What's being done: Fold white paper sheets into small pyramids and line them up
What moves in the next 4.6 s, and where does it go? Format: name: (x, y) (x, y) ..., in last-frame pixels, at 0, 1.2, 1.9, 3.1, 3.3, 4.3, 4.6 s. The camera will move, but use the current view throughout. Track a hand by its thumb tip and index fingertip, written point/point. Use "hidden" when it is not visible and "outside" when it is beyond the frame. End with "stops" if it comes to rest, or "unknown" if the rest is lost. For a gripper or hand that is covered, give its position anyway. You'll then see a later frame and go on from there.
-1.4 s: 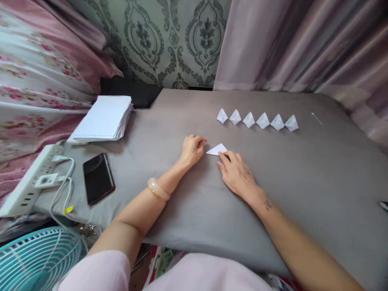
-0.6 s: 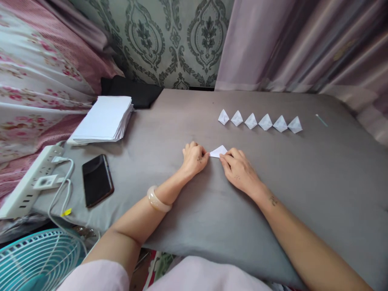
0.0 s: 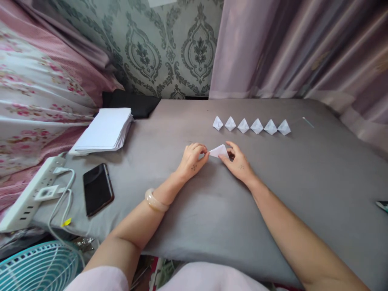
folded white paper: (219, 151) (221, 163) (218, 150) (219, 161) (221, 163) (218, 153) (216, 160)
left hand: (208, 154)/(207, 154) (218, 160)/(214, 163) (214, 151)/(212, 153) (218, 157)/(220, 159) (219, 161)/(216, 163) (219, 155)/(216, 145) (219, 154)/(218, 152)
right hand: (220, 156)/(225, 142) (227, 150)/(222, 156) (227, 153)/(225, 153) (223, 158)/(218, 163) (225, 158)/(221, 164) (222, 155)/(220, 152) (218, 158)/(217, 158)

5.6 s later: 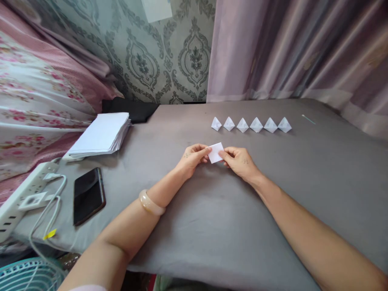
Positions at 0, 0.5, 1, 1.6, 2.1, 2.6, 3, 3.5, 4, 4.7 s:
folded white paper: (216, 153) (219, 151) (222, 158) (222, 168) stops
left hand: (214, 149)/(211, 151) (215, 153)/(214, 154) (219, 152)/(216, 164) (217, 171)/(218, 166) (216, 171)/(218, 171) (217, 174)/(217, 171) (217, 167)/(215, 170) (215, 164)/(213, 167) (217, 164)/(212, 166) (217, 163)/(221, 163)
right hand: (217, 152)/(218, 158) (220, 145)/(219, 153) (220, 147)/(219, 156) (218, 155)/(220, 157) (223, 160)/(221, 161) (233, 178)/(224, 174) (227, 171)/(225, 173) (229, 165)/(229, 171) (228, 165)/(231, 172) (229, 165)/(236, 171)

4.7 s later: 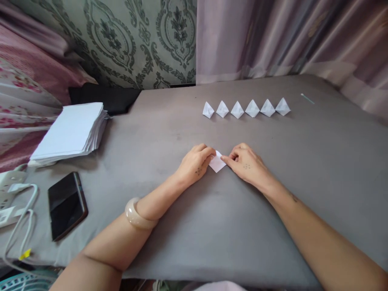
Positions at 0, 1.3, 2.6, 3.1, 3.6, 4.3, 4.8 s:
folded white paper: (218, 162) (214, 160) (221, 146) (217, 147) (215, 153) stops
left hand: (211, 156)/(215, 155) (207, 156)/(204, 159) (213, 148)/(208, 144) (212, 152)/(211, 151) (211, 158)/(210, 159) (207, 156)/(205, 158) (206, 155)/(204, 158)
right hand: (224, 157)/(231, 163) (216, 167)/(216, 163) (222, 152)/(222, 147) (220, 152)/(220, 142) (222, 156)/(218, 158) (221, 153)/(222, 158) (220, 152)/(224, 157)

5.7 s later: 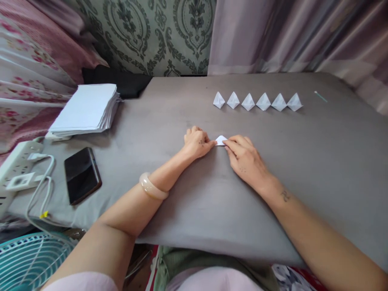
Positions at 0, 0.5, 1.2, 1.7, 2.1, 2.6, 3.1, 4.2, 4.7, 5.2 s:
folded white paper: (221, 141) (219, 141) (220, 141) (224, 141) (227, 130) (232, 139) (231, 131) (231, 139) (233, 148) (230, 140)
left hand: (215, 142)/(208, 145) (212, 140)/(206, 145) (215, 141)/(212, 139) (221, 143)/(216, 144) (227, 138)/(222, 128) (235, 142)/(233, 141) (230, 137)/(231, 137) (229, 133)/(234, 137) (232, 147)/(228, 148) (233, 143)/(224, 139)
right hand: (228, 148)/(221, 144) (221, 151)/(219, 148) (220, 147)/(218, 143) (224, 146)/(224, 133) (232, 137)/(232, 128) (234, 138)/(231, 139) (237, 142)/(234, 128) (236, 137)/(230, 140) (238, 142)/(233, 150) (232, 141)/(233, 142)

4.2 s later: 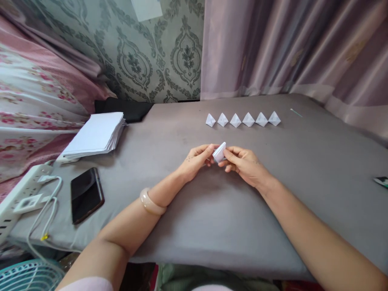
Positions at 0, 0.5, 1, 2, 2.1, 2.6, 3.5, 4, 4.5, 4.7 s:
folded white paper: (219, 153) (221, 160) (219, 154) (221, 157) (219, 156) (219, 161) stops
left hand: (216, 147)/(222, 150) (220, 159)/(218, 160) (220, 155)/(214, 153) (224, 160)/(220, 161) (224, 159)/(220, 160) (219, 157)/(217, 156) (216, 159)/(215, 159) (214, 159)/(216, 161) (211, 161)/(215, 166) (214, 170)/(213, 174)
right hand: (222, 151)/(219, 153) (224, 154)/(221, 162) (220, 154)/(222, 155) (222, 153)/(221, 153) (221, 154)/(218, 153) (219, 159)/(219, 155) (219, 159)/(219, 159) (220, 159)/(218, 162) (223, 160)/(218, 165) (225, 164)/(222, 170)

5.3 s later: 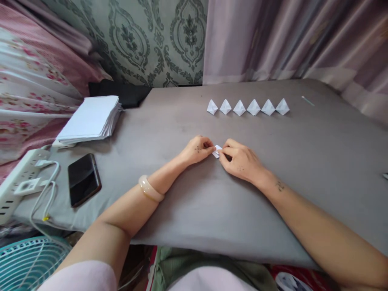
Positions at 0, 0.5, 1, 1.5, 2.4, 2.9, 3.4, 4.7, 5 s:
folded white paper: (217, 151) (218, 156) (221, 159) (222, 151) (219, 148) (218, 147) (218, 147) (219, 145) (221, 142)
left hand: (216, 149)/(213, 150) (218, 154)/(215, 154) (219, 159)/(215, 156) (222, 152)/(218, 154) (217, 151)/(216, 153) (216, 147)/(215, 150) (215, 148)/(214, 152) (223, 147)/(221, 146) (221, 142)/(220, 143)
right hand: (222, 154)/(220, 158) (221, 154)/(217, 148) (221, 160)/(223, 156) (223, 152)/(221, 151) (220, 154)/(219, 153) (221, 146)/(221, 150) (219, 147)/(224, 153) (222, 145)/(222, 145) (227, 135)/(223, 150)

